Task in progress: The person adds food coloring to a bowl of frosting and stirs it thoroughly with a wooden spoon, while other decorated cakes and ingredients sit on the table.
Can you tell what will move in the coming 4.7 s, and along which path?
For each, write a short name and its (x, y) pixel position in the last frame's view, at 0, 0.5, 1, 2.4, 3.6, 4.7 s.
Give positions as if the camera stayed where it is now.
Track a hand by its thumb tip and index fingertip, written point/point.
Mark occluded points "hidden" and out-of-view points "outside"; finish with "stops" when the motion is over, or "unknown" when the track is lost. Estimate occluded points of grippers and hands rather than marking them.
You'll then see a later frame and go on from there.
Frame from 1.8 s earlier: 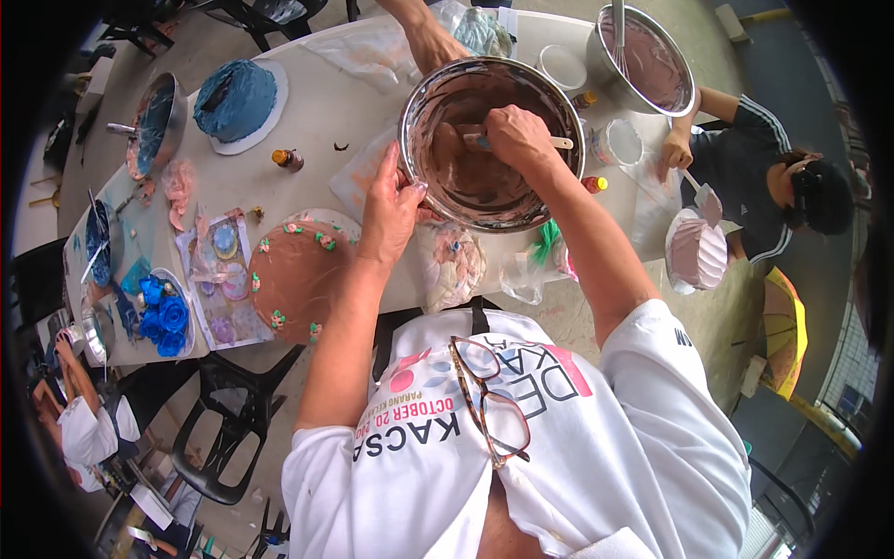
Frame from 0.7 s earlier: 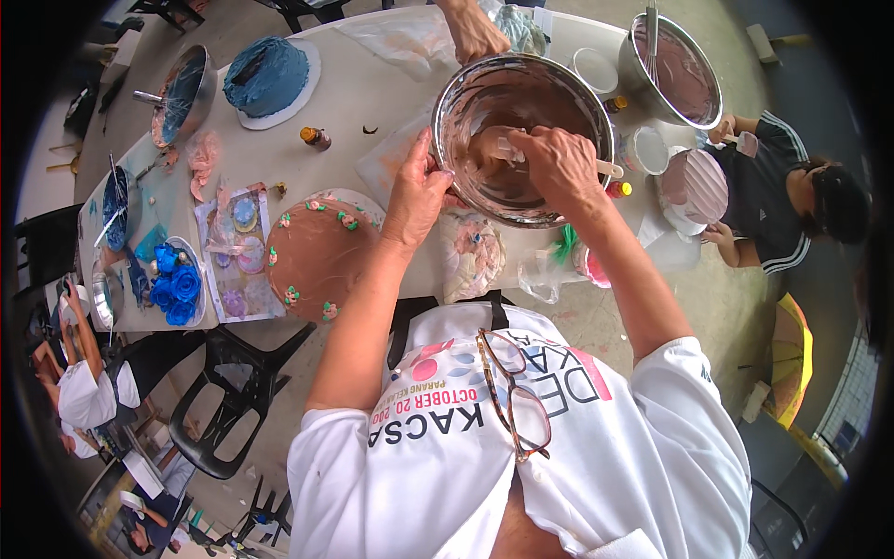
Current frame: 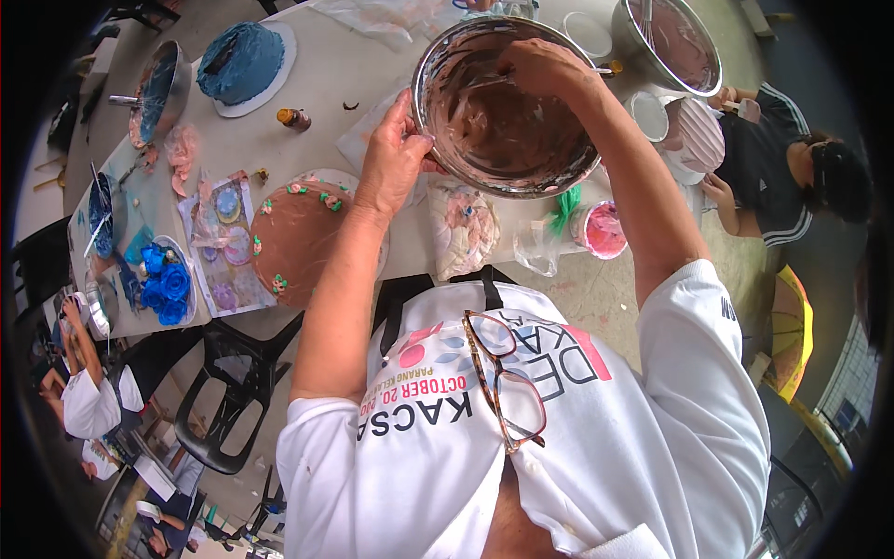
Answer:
spatula with pale wooden handle: (538, 71) (539, 100) (554, 104) (512, 85) (523, 124) (517, 107)
left hand: (428, 136)/(422, 89) (426, 131)/(423, 86) (427, 133)/(421, 90) (418, 103)/(427, 63) (426, 121)/(423, 76) (415, 104)/(420, 69)
right hand: (516, 74)/(493, 67) (527, 99)/(498, 98) (541, 101)/(520, 87) (502, 92)/(490, 93) (522, 120)/(521, 119) (497, 124)/(480, 118)

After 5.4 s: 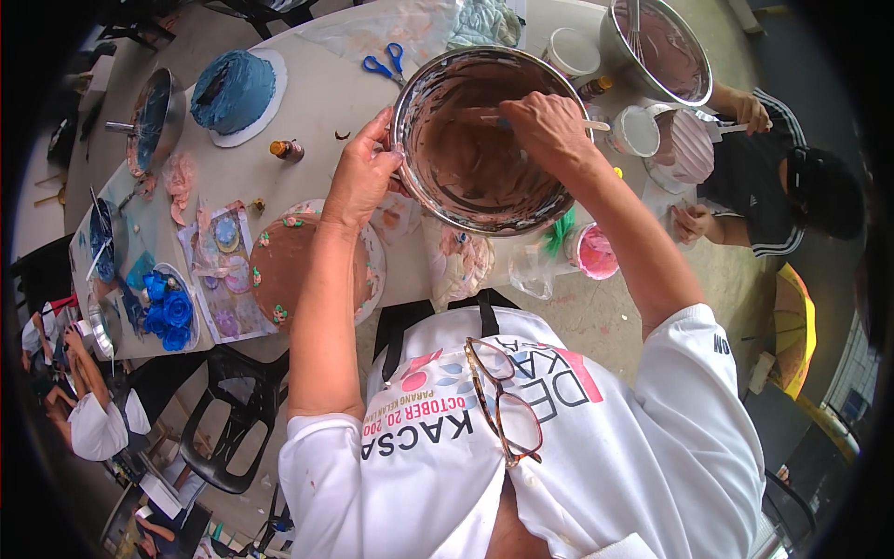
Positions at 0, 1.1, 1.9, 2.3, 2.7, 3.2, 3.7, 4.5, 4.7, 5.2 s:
steel mixing bowl of brown frosting: (492, 141) (493, 138) (490, 138) (492, 143) (487, 146) (471, 145) (481, 144) (483, 148) (474, 148) (474, 147)
spatula with pale wooden handle: (534, 120) (528, 141) (511, 117) (508, 100) (518, 109) (514, 136) (512, 114) (503, 125) (511, 113) (516, 160)
left hand: (399, 153)/(398, 111) (403, 148)/(378, 120) (408, 175)/(393, 127) (405, 162)/(410, 117) (403, 158)/(407, 111) (409, 200)/(380, 150) (407, 194)/(388, 139) (399, 182)/(386, 129) stops
right hand: (521, 118)/(509, 113) (528, 140)/(524, 135) (510, 115)/(495, 112) (502, 105)/(484, 101) (508, 113)/(490, 110) (503, 130)/(499, 127) (498, 117)/(478, 111) (486, 127)/(468, 124) (495, 116)/(483, 115) (509, 151)/(510, 151)

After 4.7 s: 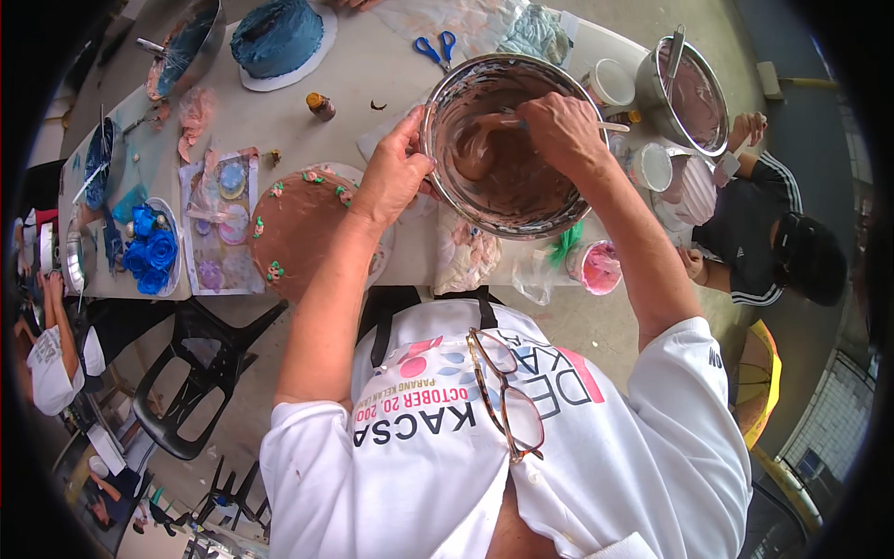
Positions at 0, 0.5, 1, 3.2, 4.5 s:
spatula with pale wooden handle: (552, 123) (545, 167) (563, 154) (522, 180) (561, 147)
left hand: (433, 160)/(431, 106) (438, 162)/(434, 109) (442, 175)/(427, 122) (440, 162)/(440, 110) (450, 169)/(443, 123)
right hand: (537, 122)/(524, 119) (541, 157)/(541, 158) (552, 143)/(556, 145) (523, 179)/(512, 175) (540, 148)/(545, 149)

